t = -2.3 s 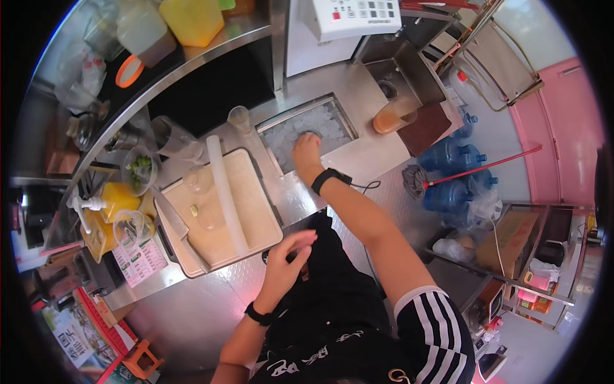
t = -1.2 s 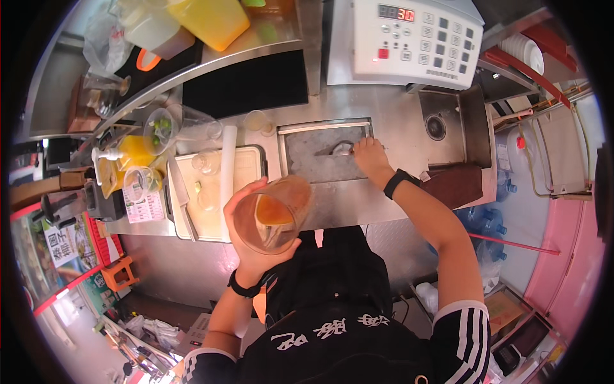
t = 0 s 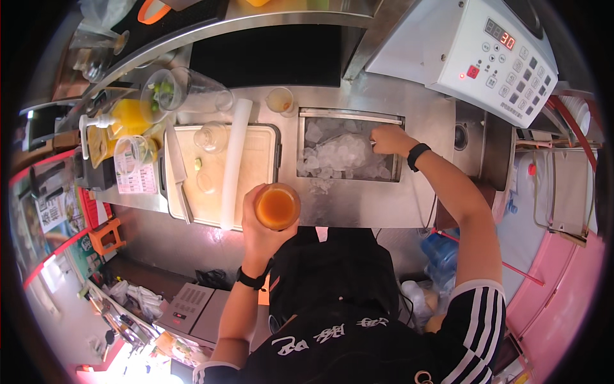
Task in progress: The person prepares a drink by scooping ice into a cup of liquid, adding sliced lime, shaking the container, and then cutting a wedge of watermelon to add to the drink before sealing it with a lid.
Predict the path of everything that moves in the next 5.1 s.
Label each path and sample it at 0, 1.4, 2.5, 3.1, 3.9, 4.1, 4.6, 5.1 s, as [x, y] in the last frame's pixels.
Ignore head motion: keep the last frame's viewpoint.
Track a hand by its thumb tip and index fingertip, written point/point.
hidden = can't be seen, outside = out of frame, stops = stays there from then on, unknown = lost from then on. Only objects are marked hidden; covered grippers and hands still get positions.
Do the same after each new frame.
clear plastic shaker cup: [277, 206] [336, 177] [244, 252] [272, 226] [337, 188] [337, 187] [321, 171] [286, 202]
metal ice scoop: [345, 151] [399, 159] [340, 133] [344, 152] [379, 165] [399, 160] [386, 153] [352, 146]
left hand: [295, 217]/[264, 186] [349, 189]/[329, 152] [273, 248]/[221, 226] [293, 227]/[256, 204] [346, 194]/[324, 160] [349, 192]/[322, 157] [341, 177]/[306, 146] [311, 204]/[271, 178]
right hand: [378, 148]/[376, 144] [451, 169]/[453, 156] [362, 140]/[362, 135] [371, 151]/[363, 142] [433, 157]/[427, 149] [456, 158]/[449, 151] [449, 169]/[442, 152] [385, 161]/[380, 153]

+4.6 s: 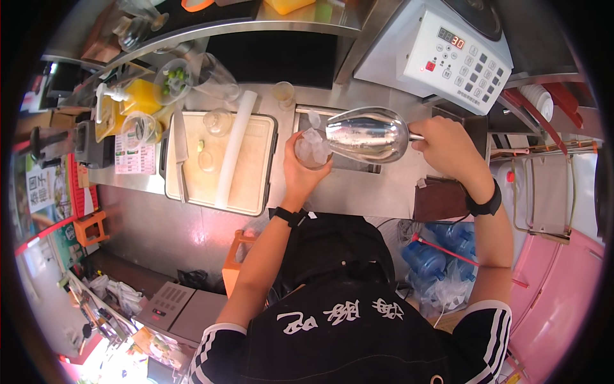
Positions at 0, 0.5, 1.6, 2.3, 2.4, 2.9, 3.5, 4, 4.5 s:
clear plastic shaker cup: [313, 150] [281, 174] [77, 146] hidden hidden [59, 50] stops
metal ice scoop: [367, 135] [339, 142] hidden hidden hidden hidden hidden hidden hidden
left hand: [329, 162]/[300, 133] [302, 182]/[268, 156] [87, 167]/[74, 117] unknown
right hand: [420, 147]/[414, 134] [367, 156]/[363, 149] [273, 197]/[274, 168] unknown

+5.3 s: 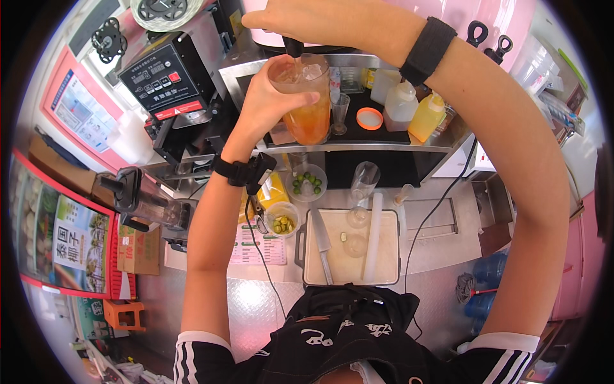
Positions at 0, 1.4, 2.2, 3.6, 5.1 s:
clear plastic shaker cup: [303, 100] [299, 94] [274, 254] [278, 268] [385, 196]
clear domed shaker lid: [357, 217] [357, 217] [357, 217] [262, 256] [409, 244]
left hand: [315, 97]/[293, 63] [307, 85]/[289, 55] [293, 262]/[255, 239] [262, 257]/[282, 258] [382, 191]/[381, 173]
right hand: [276, 26]/[275, 20] [273, 7]/[283, 9] [360, 228]/[361, 208] [264, 262]/[272, 246] [384, 263]/[394, 202]

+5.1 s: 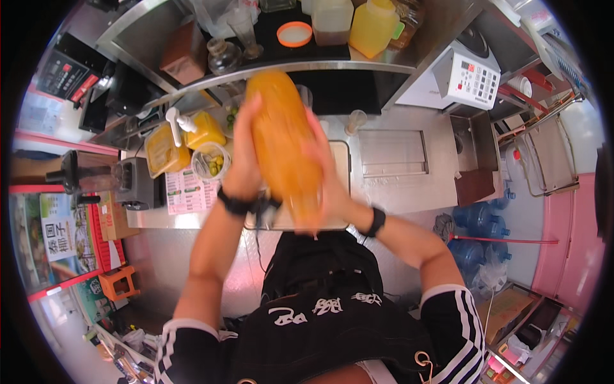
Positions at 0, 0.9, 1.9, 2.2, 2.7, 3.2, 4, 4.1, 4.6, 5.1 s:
clear plastic shaker cup: [279, 130] [257, 196] [281, 207] [292, 205] [261, 200] [243, 196] [258, 191] [260, 190] [270, 181] [280, 179]
clear domed shaker lid: [303, 200] [245, 206] [280, 210] [298, 216] [239, 202] [214, 193] [226, 185] [228, 182] [209, 175] [239, 210]
left hand: [260, 126]/[280, 99] [254, 188]/[268, 181] [271, 198]/[281, 188] [274, 194]/[294, 190] [237, 204]/[234, 172] [244, 206]/[231, 186] [256, 194]/[239, 174] [257, 192]/[240, 172] [219, 199]/[211, 178] [255, 217]/[245, 206]
right hand: [292, 217]/[293, 137] [382, 199]/[383, 179] [408, 168]/[407, 154] [297, 224]/[285, 180] [249, 217]/[257, 180] [231, 203]/[240, 174] [244, 196]/[256, 168] [245, 196]/[257, 167] [255, 197]/[271, 164] [263, 194]/[284, 162]

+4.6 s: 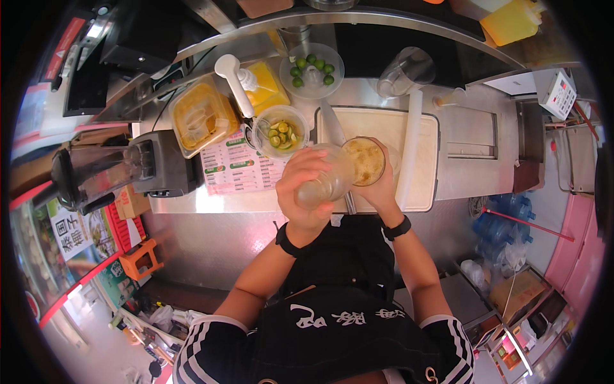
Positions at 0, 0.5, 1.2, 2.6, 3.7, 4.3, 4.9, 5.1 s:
clear plastic shaker cup: [364, 161] [374, 159] [349, 144] [305, 147] [291, 149] [375, 118] stops
clear domed shaker lid: [323, 179] [315, 195] [328, 182] stops
clear drink tub with sliced lime: [280, 132] [280, 132] [281, 134] [278, 171] [281, 168] [281, 165] [274, 106] outside
left hand: [337, 212]/[311, 174] [331, 201]/[318, 187] [273, 149]/[271, 152] [282, 188]/[277, 182] [273, 184]/[276, 186] [272, 180]/[278, 173] [222, 124]/[245, 125] outside/[176, 1]
right hand: [342, 181]/[364, 139] [352, 177]/[379, 138] [339, 167]/[355, 121] [322, 162]/[299, 131] [306, 156]/[273, 147] [358, 135]/[383, 103] [485, 122]/[496, 80] unknown

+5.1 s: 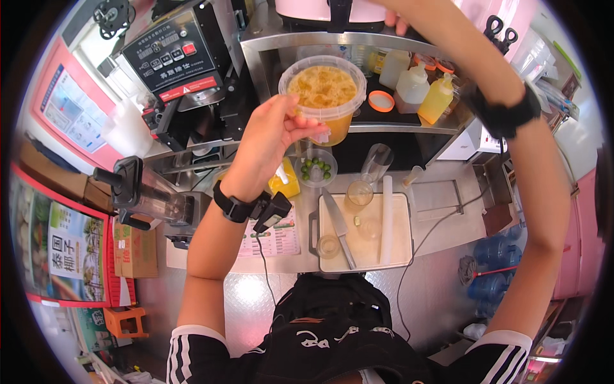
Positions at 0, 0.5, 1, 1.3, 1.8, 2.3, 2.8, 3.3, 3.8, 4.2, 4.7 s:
clear drink tub with sliced lime: [323, 98] [343, 78] [343, 78] [342, 75] [329, 95] [280, 231] [266, 238] [270, 235] hidden hidden hidden
left hand: [286, 99]/[296, 112] [313, 53]/[315, 71] [315, 52]/[315, 70] [316, 41]/[318, 56] [295, 80]/[300, 96] [260, 241]/[268, 238] [254, 250]/[258, 250] [225, 284]/[234, 287] [149, 339]/[158, 346] [126, 354]/[125, 353] [104, 356]/[103, 355]

